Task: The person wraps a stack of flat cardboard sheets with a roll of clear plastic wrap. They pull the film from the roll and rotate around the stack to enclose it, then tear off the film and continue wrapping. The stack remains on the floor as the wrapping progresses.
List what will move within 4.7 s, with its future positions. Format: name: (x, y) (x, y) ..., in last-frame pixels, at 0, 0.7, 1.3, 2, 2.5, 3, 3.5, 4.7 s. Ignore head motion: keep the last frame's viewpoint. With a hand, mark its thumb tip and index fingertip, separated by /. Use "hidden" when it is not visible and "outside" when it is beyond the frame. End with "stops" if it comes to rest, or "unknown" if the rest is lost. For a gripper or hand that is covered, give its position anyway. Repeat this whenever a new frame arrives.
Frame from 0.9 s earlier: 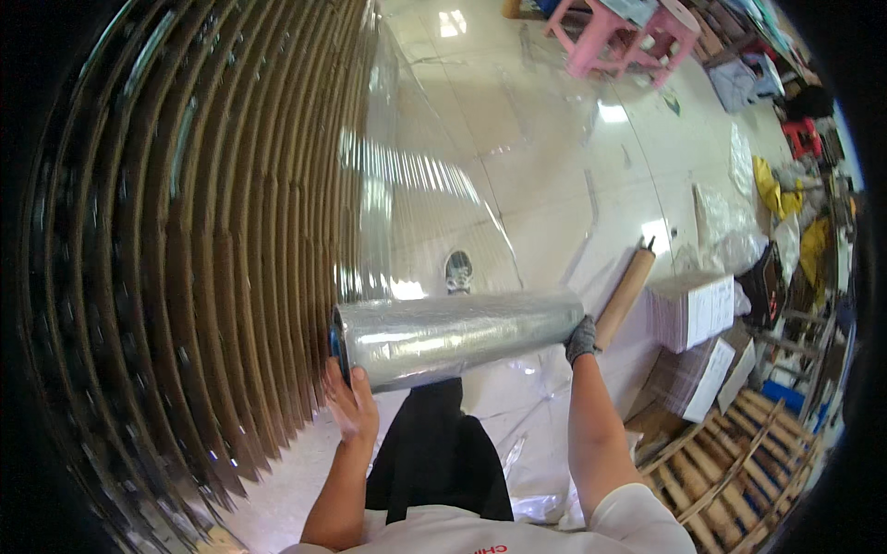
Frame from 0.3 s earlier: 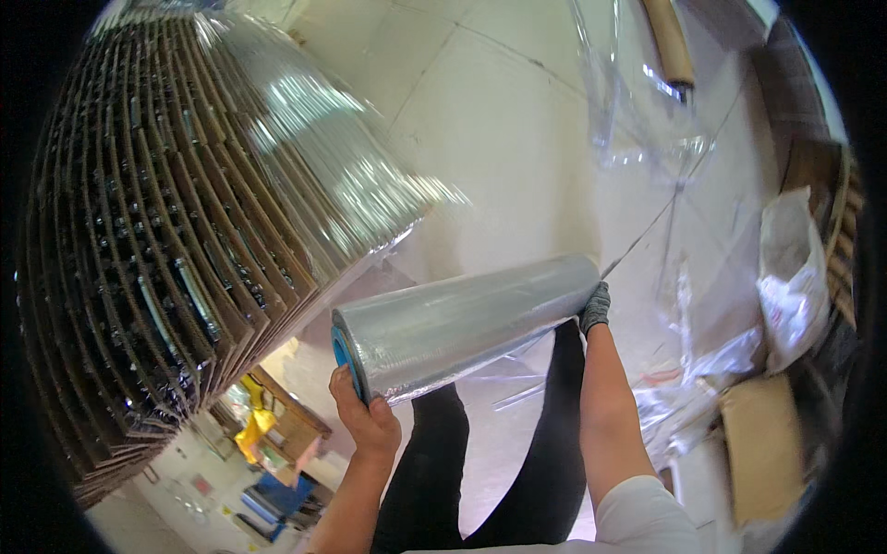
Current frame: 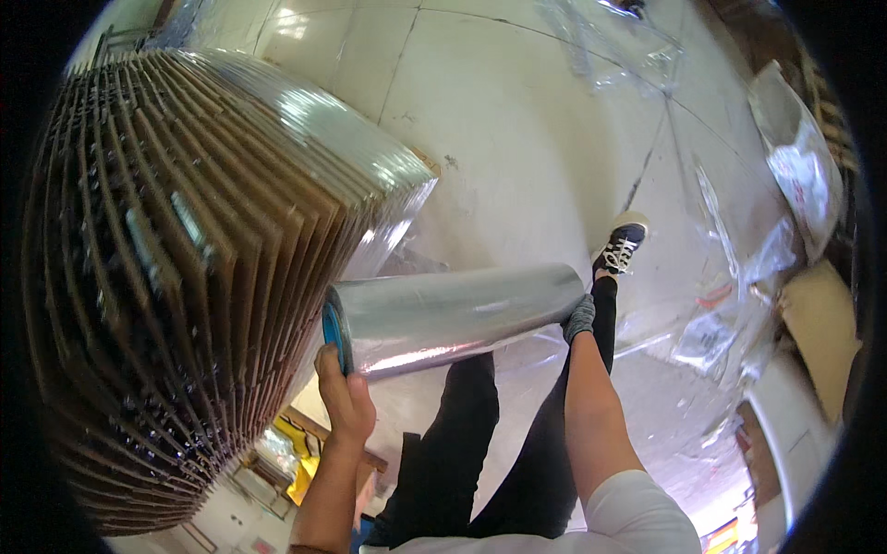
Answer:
roll of clear plastic wrap: (452, 319) (406, 433) (343, 456) (306, 462) (272, 420) (241, 396) (204, 367) (151, 275)
left hand: (357, 372)/(341, 344) (308, 466)/(310, 451) (266, 471)/(267, 454) (255, 485)/(256, 469) (250, 455)/(248, 443) (211, 418)/(212, 408) (173, 379)/(175, 372) (121, 298)/(127, 294)
right hand: (588, 290)/(573, 288) (532, 422)/(522, 413) (450, 470)/(446, 457) (381, 478)/(381, 467) (321, 424)/(320, 418) (278, 410)/(278, 400) (233, 383)/(235, 374) (175, 272)/(178, 270)

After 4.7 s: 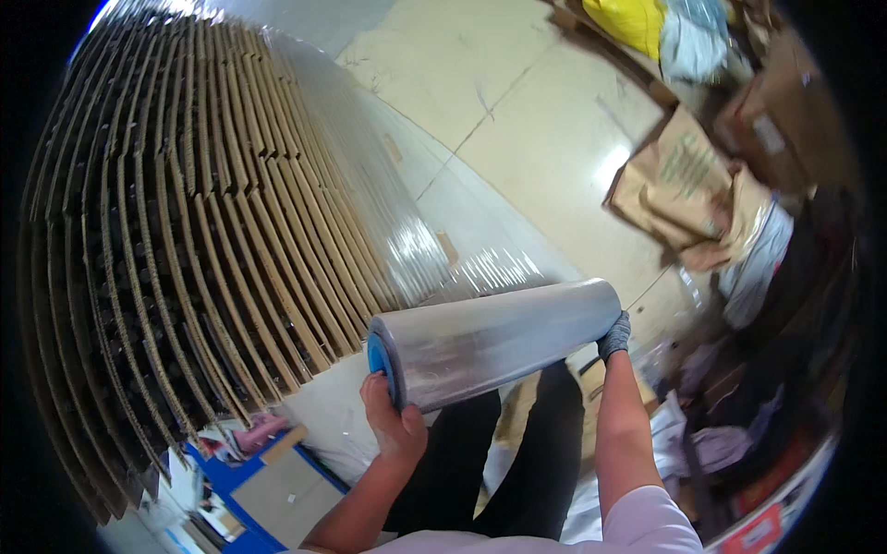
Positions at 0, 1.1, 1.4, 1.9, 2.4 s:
roll of clear plastic wrap: (488, 341) (358, 438) (321, 438) (284, 429) (253, 422)
left hand: (412, 405)/(387, 373) (285, 443)/(285, 431) (254, 439)/(256, 426) (223, 433)/(226, 420) (214, 451)/(212, 440)
right hand: (620, 307)/(608, 303) (456, 466)/(451, 454) (408, 473)/(407, 462) (360, 468)/(360, 456) (309, 445)/(311, 435)

